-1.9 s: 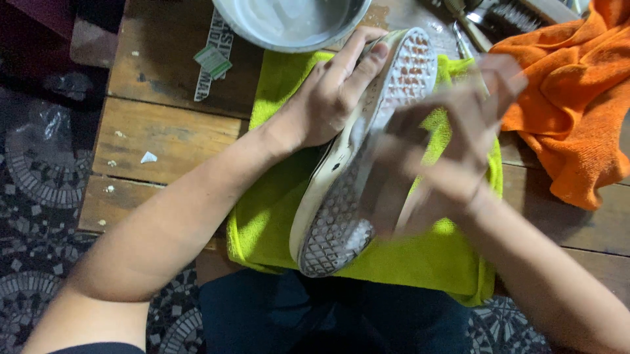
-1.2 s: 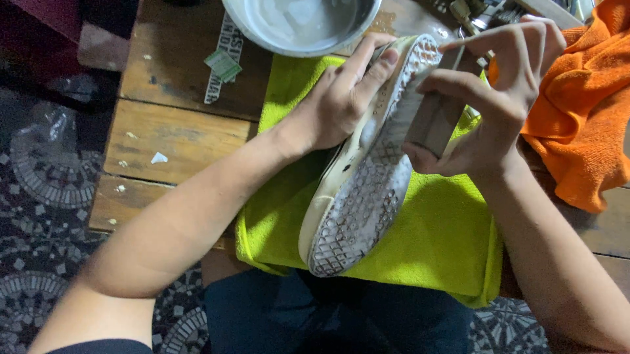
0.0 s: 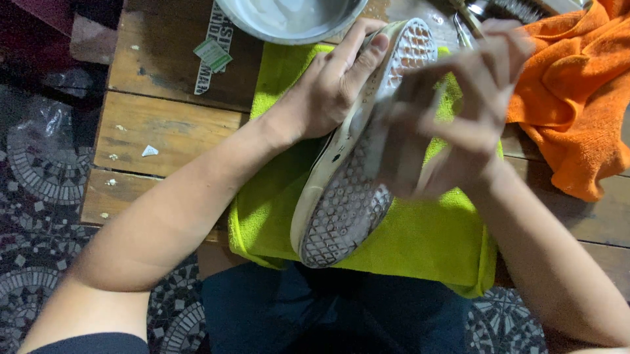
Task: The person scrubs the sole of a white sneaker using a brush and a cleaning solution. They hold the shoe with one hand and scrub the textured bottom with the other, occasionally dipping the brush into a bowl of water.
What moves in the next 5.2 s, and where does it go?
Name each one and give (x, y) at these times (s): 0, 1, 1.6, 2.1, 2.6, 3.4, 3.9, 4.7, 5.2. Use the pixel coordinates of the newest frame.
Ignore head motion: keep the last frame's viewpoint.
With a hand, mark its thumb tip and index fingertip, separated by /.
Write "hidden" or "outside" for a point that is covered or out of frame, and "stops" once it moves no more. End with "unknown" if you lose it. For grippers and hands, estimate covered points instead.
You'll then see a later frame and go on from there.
wooden block scrub brush with white bristles: (402, 138) (426, 104) (414, 120) (424, 75) (409, 121) (559, 8) outside outside outside
left hand: (382, 44)/(390, 46) (384, 39)/(392, 46) (383, 40)/(391, 46) (383, 44)/(392, 43) (383, 39)/(392, 42) (376, 40)/(391, 44) (367, 37)/(386, 39) (358, 36)/(383, 32) (366, 35)/(361, 22)
right hand: (394, 166)/(396, 137) (406, 163)/(407, 77) (391, 163)/(399, 79) (401, 132)/(412, 46) (387, 161)/(394, 86) (555, 60)/outside (323, 0)/outside (338, 9)/outside outside

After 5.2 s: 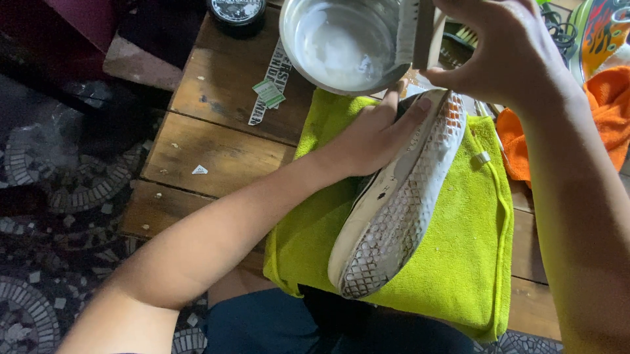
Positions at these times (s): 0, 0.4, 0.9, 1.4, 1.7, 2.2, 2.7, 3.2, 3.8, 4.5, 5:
wooden block scrub brush with white bristles: (419, 31) (419, 36) (461, 35) (502, 138) (489, 153) (490, 145) (455, 166) (480, 117) (450, 164) (454, 178) (464, 151)
left hand: (424, 102)/(402, 86) (427, 102)/(407, 90) (428, 101)/(415, 103) (438, 102)/(427, 103) (440, 102)/(424, 100) (440, 102)/(428, 104) (434, 104)/(429, 102) (432, 106)/(425, 105) (432, 105)/(427, 105) (432, 108)/(423, 110) (434, 106)/(423, 110)
right hand: (428, 70)/(433, 1) (431, 76)/(436, 7) (444, 60)/(500, 15) (486, 169)/(520, 76) (473, 195)/(490, 91) (469, 179)/(533, 87) (439, 194)/(470, 135) (451, 154)/(492, 106) (435, 189)/(465, 137) (443, 200)/(466, 152) (453, 183)/(475, 125)

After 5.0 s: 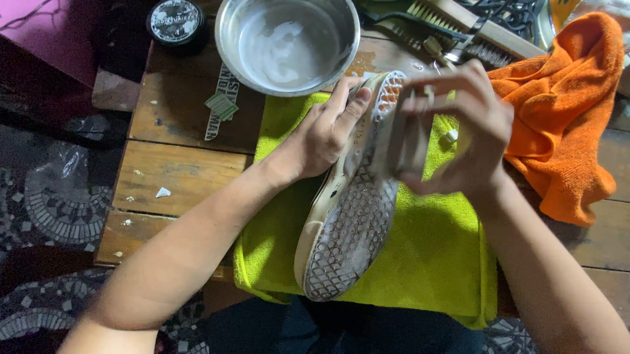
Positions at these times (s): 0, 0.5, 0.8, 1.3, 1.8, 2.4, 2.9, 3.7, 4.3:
wooden block scrub brush with white bristles: (404, 136) (418, 101) (410, 123) (416, 104) (395, 159) (417, 114) (399, 148) (408, 119) (349, 242)
right hand: (397, 171)/(411, 107) (401, 140)/(426, 79) (397, 154)/(415, 91) (396, 147)/(416, 82) (377, 187)/(386, 124) (401, 152)/(419, 91) (386, 169)/(395, 110) (381, 155)/(394, 95) (347, 264)/(331, 227)

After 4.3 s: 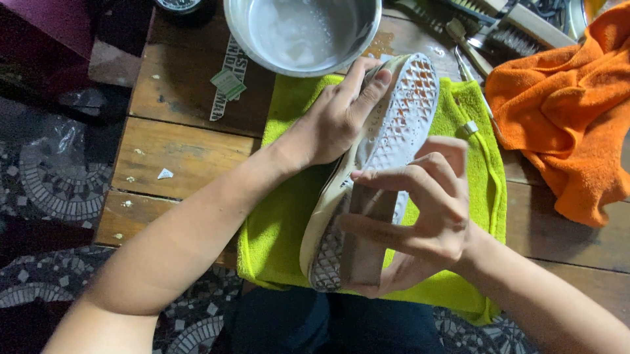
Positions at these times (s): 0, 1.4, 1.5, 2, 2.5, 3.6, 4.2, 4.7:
white sneaker: (366, 167) (361, 178) (359, 177) (370, 177) (368, 173) (363, 178) (360, 176) (357, 176)
wooden block scrub brush with white bristles: (366, 236) (397, 161) (391, 180) (333, 287) (339, 256) (401, 186) (378, 221) (380, 208)
right hand: (365, 258)/(347, 219) (372, 178)/(404, 128) (369, 230)/(382, 148) (345, 278)/(346, 252) (339, 282)/(325, 250) (405, 191)/(410, 146) (356, 218)/(361, 210) (368, 214)/(365, 179)

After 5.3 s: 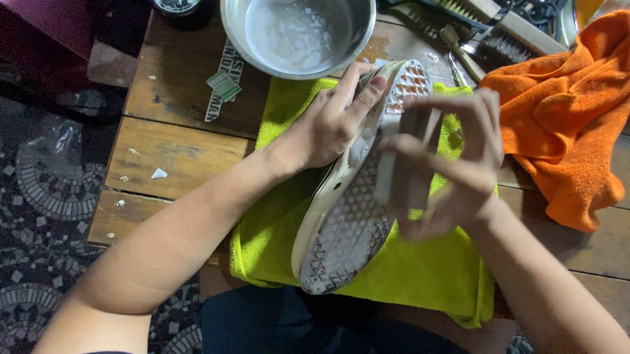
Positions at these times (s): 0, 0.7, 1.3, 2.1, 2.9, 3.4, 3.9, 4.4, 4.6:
wooden block scrub brush with white bristles: (406, 162) (422, 156) (418, 208) (407, 209) (374, 274) (344, 315) (355, 274) (399, 171) (421, 149)
left hand: (379, 85)/(382, 89) (381, 87)/(382, 91) (384, 86)/(384, 94) (382, 88)/(383, 90) (377, 91)/(384, 93) (375, 91)/(379, 97) (373, 90)/(378, 95) (375, 99)/(386, 76) (379, 88)/(383, 94)
right hand: (391, 185)/(411, 171) (411, 197)/(403, 140) (393, 259)/(388, 196) (396, 255)/(391, 194) (353, 298)/(386, 242) (347, 346)/(348, 291) (363, 297)/(347, 231) (402, 183)/(412, 143) (408, 174)/(418, 133)

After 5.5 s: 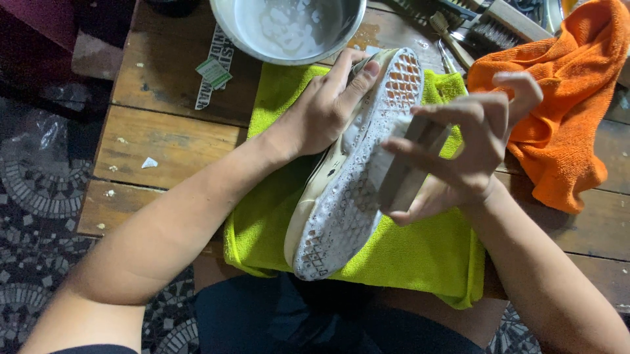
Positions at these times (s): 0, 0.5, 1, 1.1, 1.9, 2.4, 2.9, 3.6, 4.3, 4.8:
wooden block scrub brush with white bristles: (406, 162) (406, 137) (429, 83) (410, 120) (400, 150) (398, 149) (419, 102) (381, 180) (387, 165) (393, 135)
right hand: (390, 181)/(388, 131) (388, 146)/(405, 93) (404, 125)/(438, 32) (391, 153)/(410, 78) (382, 187)/(390, 105) (387, 179)/(393, 103) (397, 143)/(414, 71) (367, 183)/(391, 160) (393, 137)/(379, 131) (368, 177)/(381, 113)

